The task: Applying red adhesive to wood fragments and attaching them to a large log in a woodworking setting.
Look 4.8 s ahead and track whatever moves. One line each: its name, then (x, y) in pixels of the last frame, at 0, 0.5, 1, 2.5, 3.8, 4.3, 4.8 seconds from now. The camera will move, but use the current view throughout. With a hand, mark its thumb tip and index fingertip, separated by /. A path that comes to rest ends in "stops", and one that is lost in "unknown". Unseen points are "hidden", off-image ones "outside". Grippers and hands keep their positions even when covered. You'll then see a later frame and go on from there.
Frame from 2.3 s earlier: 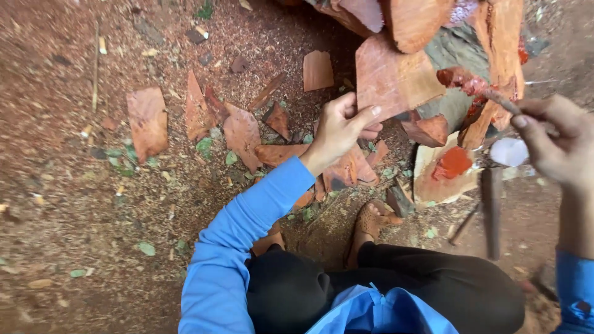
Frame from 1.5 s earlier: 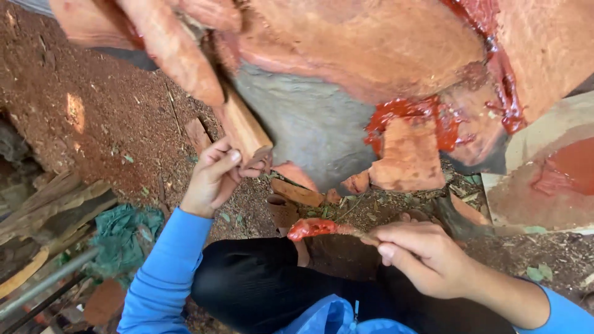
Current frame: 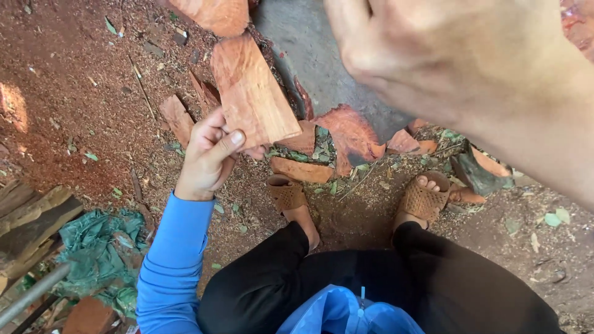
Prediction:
reddish rectangular wood block: (252, 91) (253, 80) (257, 76) (255, 99) (274, 66) (268, 66) (266, 74)
red-tipped adhesive applicator stick: hidden hidden (327, 23) (314, 31) (425, 75) (398, 104) (383, 62)
left hand: (241, 136)/(250, 106) (246, 122)/(251, 96) (255, 115)/(258, 90) (247, 123)/(250, 99) (265, 111)/(267, 83) (249, 111)/(263, 93) (251, 114)/(263, 95)

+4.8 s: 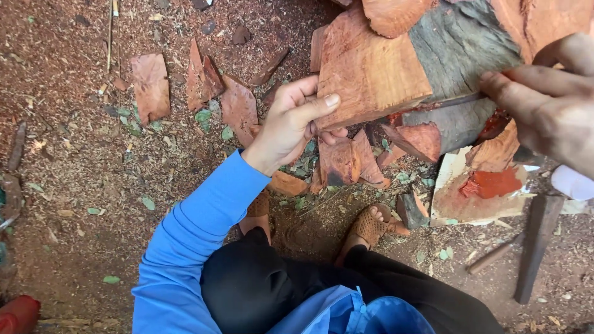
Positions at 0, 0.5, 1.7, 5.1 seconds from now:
reddish rectangular wood block: (369, 74) (370, 71) (373, 69) (360, 84)
red-tipped adhesive applicator stick: (455, 101) (441, 104) (551, 76) hidden
right hand: (512, 86)/(484, 71) (486, 96)/(471, 109) outside unknown

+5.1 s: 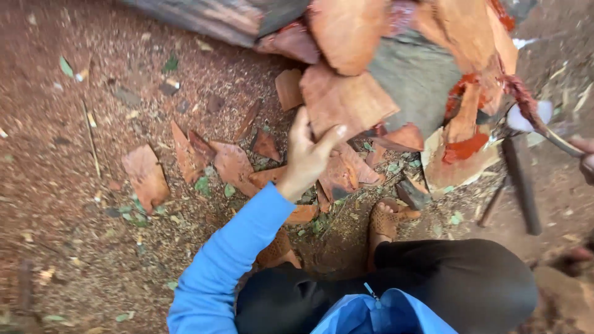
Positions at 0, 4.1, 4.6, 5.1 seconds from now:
reddish rectangular wood block: (347, 104) (337, 106) (334, 111) (326, 112)
red-tipped adhesive applicator stick: hidden (526, 97) (412, 67) (417, 57)
left hand: (344, 126)/(328, 110) (334, 120)/(342, 135) (328, 125)/(324, 150) (320, 127)/(323, 147)

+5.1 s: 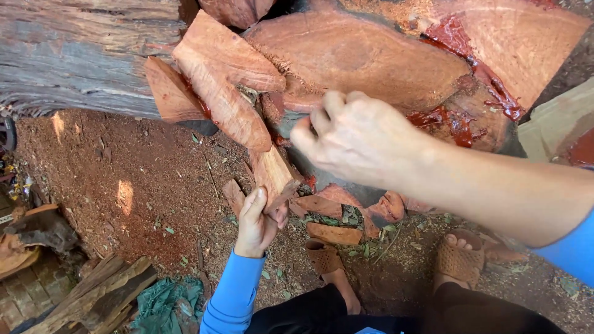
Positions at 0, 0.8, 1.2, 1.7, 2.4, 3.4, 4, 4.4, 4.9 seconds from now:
reddish rectangular wood block: (276, 175) (278, 176) (277, 176) (277, 177) (281, 175) (290, 167) (288, 173) (292, 169) (288, 168)
red-tipped adhesive applicator stick: (286, 143) (304, 142) (304, 143) (304, 145) (311, 156) (320, 172) (386, 188) (345, 191) (336, 196)
left hand: (265, 191)/(271, 206) (269, 190)/(273, 204) (267, 191)/(272, 205) (267, 192)/(280, 201) (273, 189)/(285, 201) (284, 182)/(298, 185) (283, 188)/(297, 188) (286, 186)/(291, 206) (282, 188)/(298, 190)
right hand: (327, 142)/(322, 124) (359, 154)/(346, 129) (328, 127)/(325, 123) (351, 156)/(340, 149) (346, 201)/(335, 179) (364, 201)/(343, 186) (443, 209)/(414, 190) (377, 231)/(362, 199) (363, 231)/(347, 216)

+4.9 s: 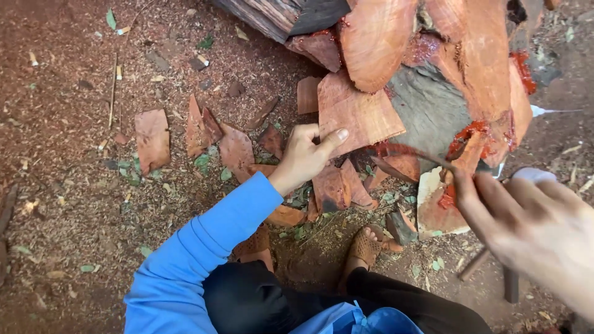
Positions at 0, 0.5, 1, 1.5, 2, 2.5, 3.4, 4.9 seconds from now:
reddish rectangular wood block: (358, 115) (363, 111) (377, 108) (344, 113) (320, 109) (319, 118) (321, 133) (324, 112)
red-tipped adhesive applicator stick: (431, 157) (432, 152) (564, 215) (527, 253) (443, 224) stops
left hand: (345, 133)/(344, 144) (345, 133)/(317, 155) (351, 135)/(357, 123) (345, 135)/(340, 125) (382, 162)/(390, 136) (385, 138)/(395, 126) (374, 138)/(394, 123) (387, 155)/(399, 137)
right hand: (482, 188)/(468, 173) (494, 183)/(466, 168) (586, 263)/(592, 238) (532, 283)/(544, 274) (445, 241)/(449, 238) (438, 235)/(440, 225) (358, 243)/(351, 242) (362, 237)/(358, 237)

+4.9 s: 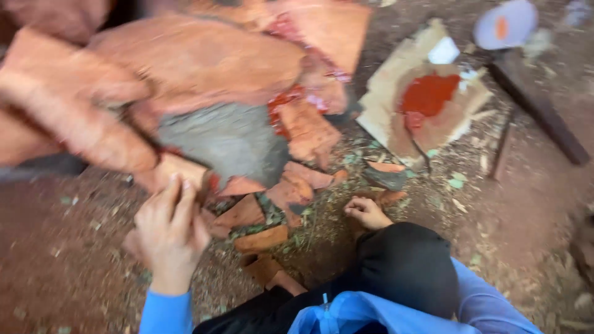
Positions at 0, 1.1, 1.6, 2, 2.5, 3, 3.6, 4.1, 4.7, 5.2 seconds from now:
reddish rectangular wood block: (176, 174) (176, 171) (195, 165) (189, 161) (189, 161) hidden hidden hidden hidden hidden
left hand: (194, 203)/(189, 182) (194, 196)/(195, 177) (168, 236)/(150, 211) outside outside outside outside outside unknown
right hand: (346, 209)/(344, 211) (389, 170)/(388, 164) (375, 278)/(363, 255) unknown

